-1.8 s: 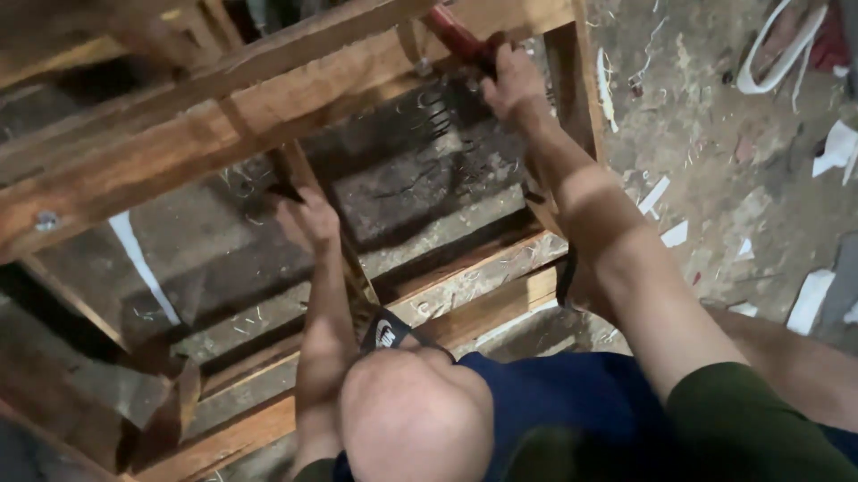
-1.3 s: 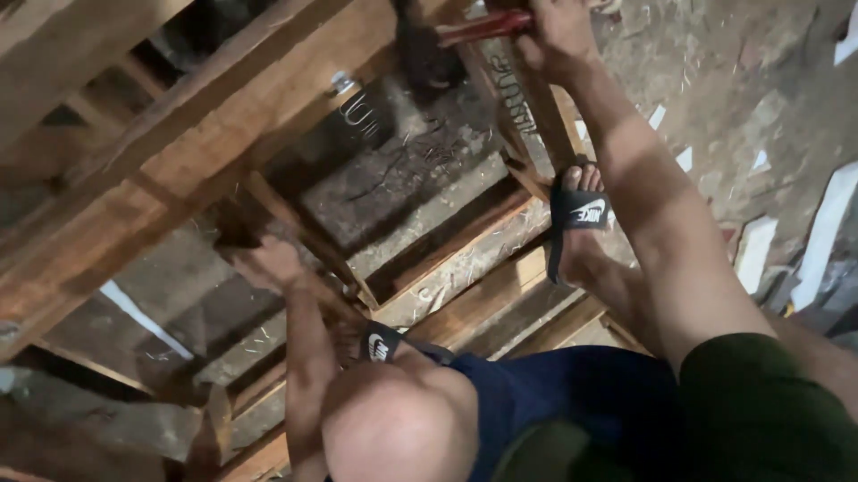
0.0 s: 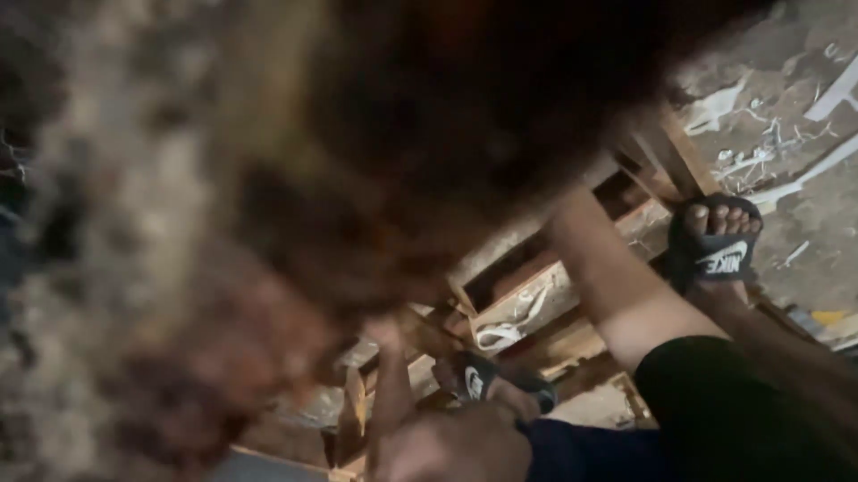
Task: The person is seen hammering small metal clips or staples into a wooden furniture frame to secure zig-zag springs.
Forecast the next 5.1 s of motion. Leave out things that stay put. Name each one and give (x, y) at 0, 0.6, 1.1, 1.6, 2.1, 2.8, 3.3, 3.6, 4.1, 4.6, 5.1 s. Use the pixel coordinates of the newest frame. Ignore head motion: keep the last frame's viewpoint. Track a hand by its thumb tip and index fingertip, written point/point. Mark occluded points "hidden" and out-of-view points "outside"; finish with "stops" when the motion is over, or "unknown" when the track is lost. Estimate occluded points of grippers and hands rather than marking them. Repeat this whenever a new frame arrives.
claw hammer with red and black handle: (562, 73) (562, 73) (562, 73) (562, 73) (562, 73) (562, 73) (576, 40) (498, 217) (293, 341) (161, 421) (159, 428)
zig-zag metal spring: hidden hidden (319, 411) (267, 408) (250, 349) (235, 367) (232, 363) (232, 340) (225, 367) (236, 355) (234, 364)
left hand: (346, 299)/(331, 292) (328, 307)/(335, 282) (322, 431)/(320, 371) (271, 424)/(284, 404) (229, 368)/(253, 356) (224, 384)/(219, 376) (234, 366)/(235, 366) (242, 344)/(239, 342) (220, 388)/(220, 383) (247, 364)/(242, 363) (246, 368)/(240, 369)
right hand: (479, 100)/(476, 87) (527, 268)/(533, 266) (441, 466)/(452, 450) (277, 422)/(283, 403) (422, 261)/(428, 252) (499, 191)/(490, 178) (601, 46)/(611, 32) (493, 228)/(479, 173) (170, 425)/(156, 408) (167, 421)/(173, 396) (151, 432)/(153, 408)

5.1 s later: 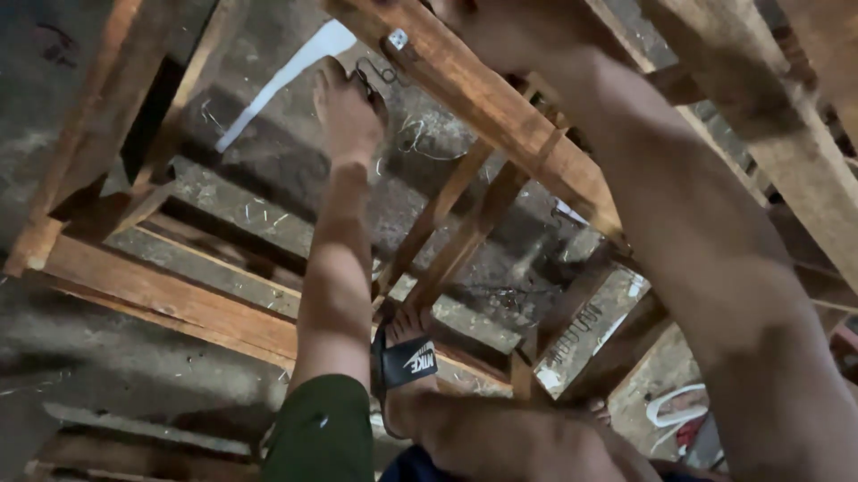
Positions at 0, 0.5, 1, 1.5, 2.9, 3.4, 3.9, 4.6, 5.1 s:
claw hammer with red and black handle: (451, 21) (450, 18) (448, 15) (550, 149) (516, 251) (507, 256) (506, 252) stops
left hand: (374, 97)/(362, 86) (377, 97)/(360, 84) (384, 99)/(360, 88) (375, 106)/(330, 71) (391, 137)/(384, 140) (381, 186)/(404, 174) (385, 64)/(382, 80) (394, 50)/(387, 47) (398, 58)/(396, 45)
right hand: (452, 11)/(461, 14) (461, 16)/(471, 13) (452, 29)/(449, 4) (544, 156)/(544, 160) (509, 258)/(508, 258) (501, 264)/(503, 267) (500, 258)/(498, 257) (498, 252)/(496, 249) (499, 258)/(502, 255)

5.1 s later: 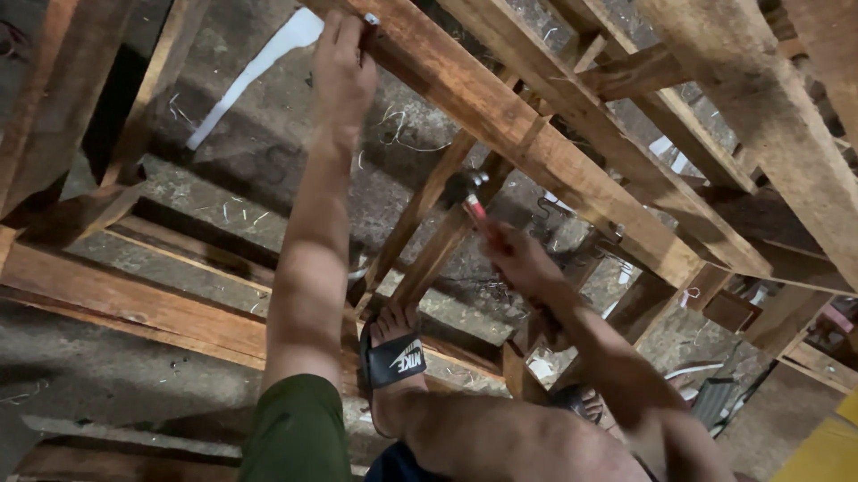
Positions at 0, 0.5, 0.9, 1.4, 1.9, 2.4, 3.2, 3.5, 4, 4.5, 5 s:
claw hammer with red and black handle: (493, 238) (458, 113) (461, 108) (450, 110) (480, 111) (449, 103) (460, 125) (469, 123) (444, 108) (483, 59) (471, 5)
zig-zag metal spring: hidden hidden hidden (315, 62) (317, 61) (327, 64) (337, 66) (349, 68) (331, 61) (340, 58) (315, 32)
left hand: (367, 40)/(362, 25) (370, 59)/(364, 52) (366, 61)/(362, 41) (362, 51)/(354, 19) (367, 84)/(300, 49) (304, 45)/(314, 55) (330, 64)/(329, 55) (346, 66)/(342, 68) (332, 55)/(330, 43) (329, 53)/(328, 44) (333, 94)/(287, 50)
right hand: (480, 249)/(484, 245) (464, 144)/(479, 147) (462, 138)/(482, 159) (455, 133)/(483, 146) (483, 139)/(501, 133) (466, 128)/(486, 142) (472, 143)/(485, 140) (478, 129)/(494, 139) (467, 132)/(489, 139) (512, 91)/(508, 107) (456, 104)/(462, 117)

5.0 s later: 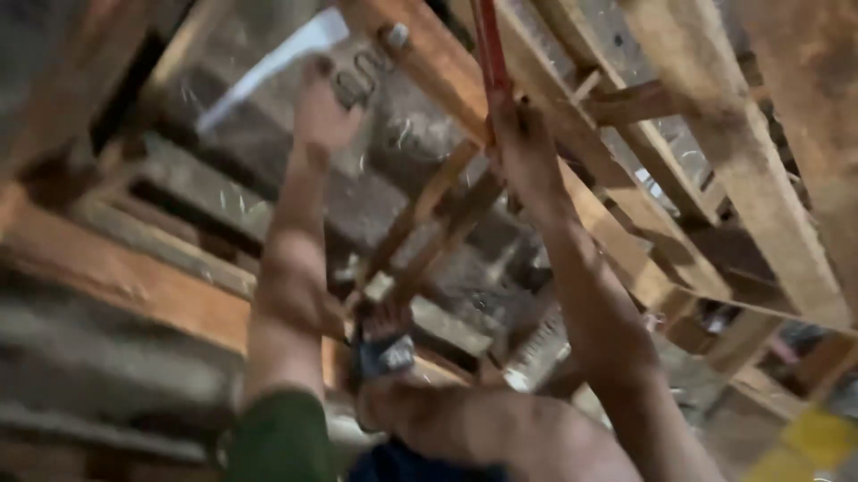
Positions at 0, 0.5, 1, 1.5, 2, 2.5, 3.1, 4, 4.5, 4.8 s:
claw hammer with red and black handle: (495, 67) (509, 156) (512, 197) (513, 200) (513, 202) (469, 139) (464, 136) (456, 140) (479, 122) (674, 182)
zig-zag metal spring: (359, 78) (392, 108) (392, 108) (392, 108) hidden hidden hidden (373, 101) (374, 104) (381, 101)
left hand: (361, 130)/(327, 91) (359, 149)/(361, 136) (412, 42)/(412, 43) (401, 66)/(404, 55) (402, 78)/(407, 63) (403, 87)/(407, 68) (411, 82)/(407, 71) (372, 115)/(363, 104) (374, 128)/(360, 109) (382, 124)/(366, 104)
right hand: (477, 145)/(480, 157) (525, 179)/(517, 201) (523, 219)/(526, 249) (524, 223)/(527, 252) (508, 231)/(515, 252) (471, 164)/(475, 186) (473, 167)/(477, 186) (456, 165)/(456, 177) (482, 166)/(480, 171) (610, 174)/(565, 158)

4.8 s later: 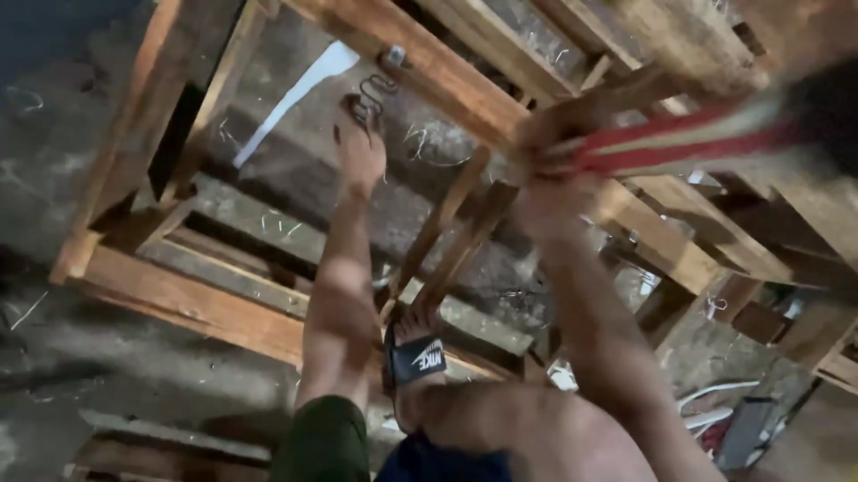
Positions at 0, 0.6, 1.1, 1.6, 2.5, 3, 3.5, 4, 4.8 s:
claw hammer with red and black handle: (657, 145) (604, 208) (750, 314) (729, 307) (695, 312) (700, 455) outside outside outside
zig-zag metal spring: (369, 100) (356, 115) stops
left hand: (372, 123)/(355, 105) (410, 178)/(383, 148) (496, 274)/(464, 228) (506, 289)/(464, 252) (467, 290)/(441, 257) (454, 287)/(421, 243) (545, 331)/(534, 295) (612, 476)/(626, 468) (542, 416)/(548, 416)
right hand: (588, 146)/(543, 134) (625, 236)/(628, 225) (757, 342)/(760, 355) (721, 329)/(738, 339) (691, 320)/(700, 313) (683, 459)/(693, 480) outside outside outside

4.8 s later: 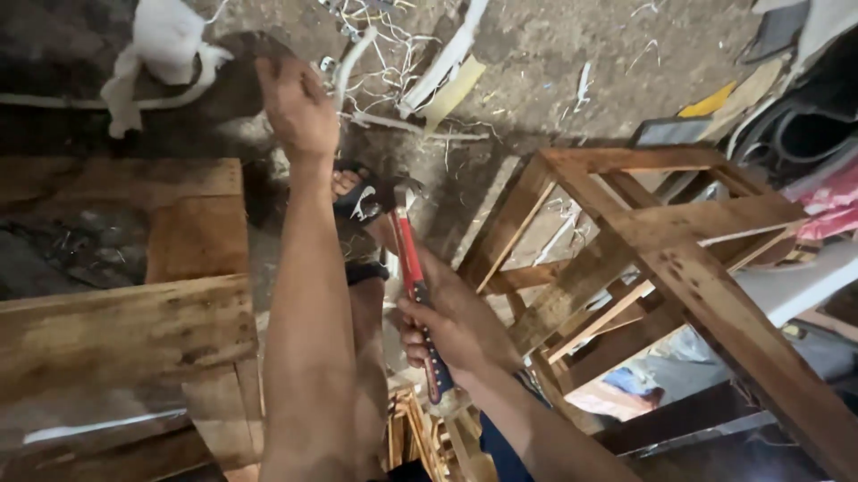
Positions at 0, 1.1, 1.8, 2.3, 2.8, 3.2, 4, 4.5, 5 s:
claw hammer with red and black handle: (413, 274) (391, 304) (403, 166) (384, 151) (379, 136) (377, 157) (387, 177) (384, 159) (376, 151)
small silver metal clip: hidden hidden (266, 456) outside outside hidden hidden hidden hidden
left hand: (306, 78)/(302, 64) (297, 477)/(299, 459) (264, 465)/(267, 467) unknown
right hand: (394, 308)/(396, 265) (395, 312)/(416, 325) (411, 186)/(422, 166) (384, 160)/(368, 137) (389, 157)/(399, 142) (378, 174)/(386, 151) (369, 172)/(380, 150) (376, 169)/(386, 148) (376, 163)/(386, 145)

